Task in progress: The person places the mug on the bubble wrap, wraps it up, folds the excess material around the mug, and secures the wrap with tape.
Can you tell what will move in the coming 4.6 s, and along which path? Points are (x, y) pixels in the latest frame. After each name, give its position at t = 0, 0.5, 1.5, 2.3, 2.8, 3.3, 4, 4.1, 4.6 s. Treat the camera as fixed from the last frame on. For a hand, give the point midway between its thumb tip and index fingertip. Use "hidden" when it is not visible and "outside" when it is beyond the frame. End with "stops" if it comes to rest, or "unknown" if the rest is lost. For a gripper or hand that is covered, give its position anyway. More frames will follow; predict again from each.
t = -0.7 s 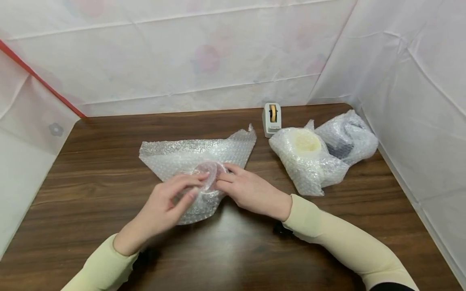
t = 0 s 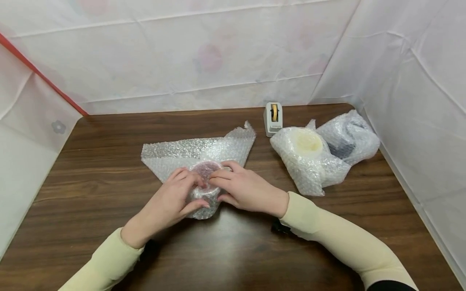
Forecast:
bubble wrap sheet: (204, 165) (205, 166) (204, 165) (215, 170) (218, 170) (217, 171) (215, 179) stops
left hand: (200, 195) (166, 161) (158, 161) (197, 191) (200, 194) (202, 198) (207, 192) (209, 190) (194, 182)
right hand: (206, 192) (205, 191) (205, 191) (210, 185) (234, 159) (221, 153) (220, 160) (218, 161) (213, 165)

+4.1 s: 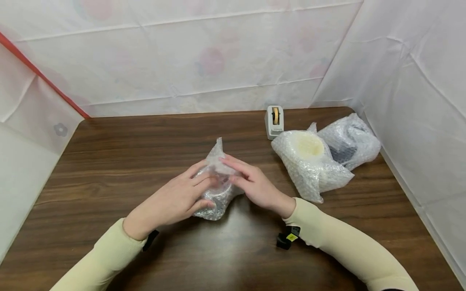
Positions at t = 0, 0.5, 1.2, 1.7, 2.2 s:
left hand: (210, 196) (196, 189) (204, 206) (201, 192) unknown

